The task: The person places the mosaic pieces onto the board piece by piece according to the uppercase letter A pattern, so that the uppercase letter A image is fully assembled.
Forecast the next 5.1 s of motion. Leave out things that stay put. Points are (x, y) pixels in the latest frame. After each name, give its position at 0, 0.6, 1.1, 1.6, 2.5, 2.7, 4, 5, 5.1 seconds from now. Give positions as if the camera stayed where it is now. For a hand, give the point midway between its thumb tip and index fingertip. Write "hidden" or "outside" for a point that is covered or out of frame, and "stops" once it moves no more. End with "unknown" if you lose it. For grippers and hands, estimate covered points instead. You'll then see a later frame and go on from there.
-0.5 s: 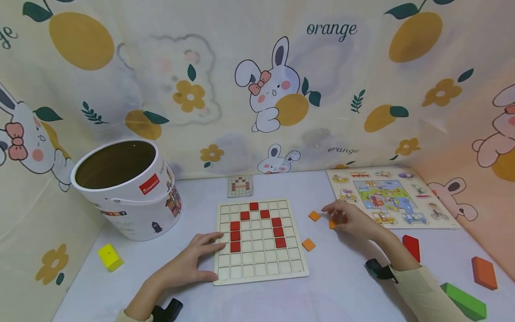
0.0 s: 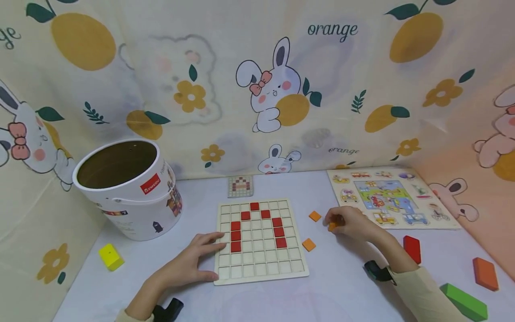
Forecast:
orange square mosaic tile: (332, 226) (255, 225) (246, 234) stops
right hand: (331, 228) (260, 224) (250, 232) (250, 233) (251, 251) (251, 252) (313, 211) (316, 216) (316, 217)

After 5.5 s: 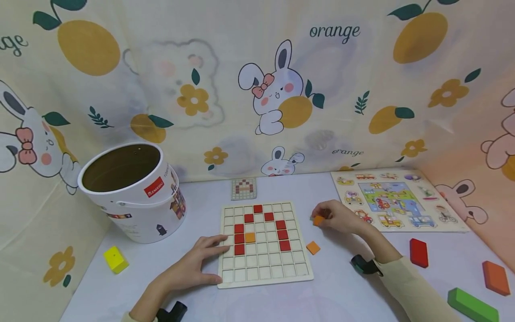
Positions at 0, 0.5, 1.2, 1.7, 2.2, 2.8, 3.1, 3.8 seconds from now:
orange square mosaic tile: (319, 220) (267, 228) (261, 236) stops
orange square mosaic tile: (313, 248) (313, 248) (313, 248) (313, 248) (313, 248) (313, 248) (314, 249) (280, 234)
right hand: (318, 220) (271, 227) (264, 234) (265, 229) (283, 244) (313, 243) (313, 246) (284, 231)

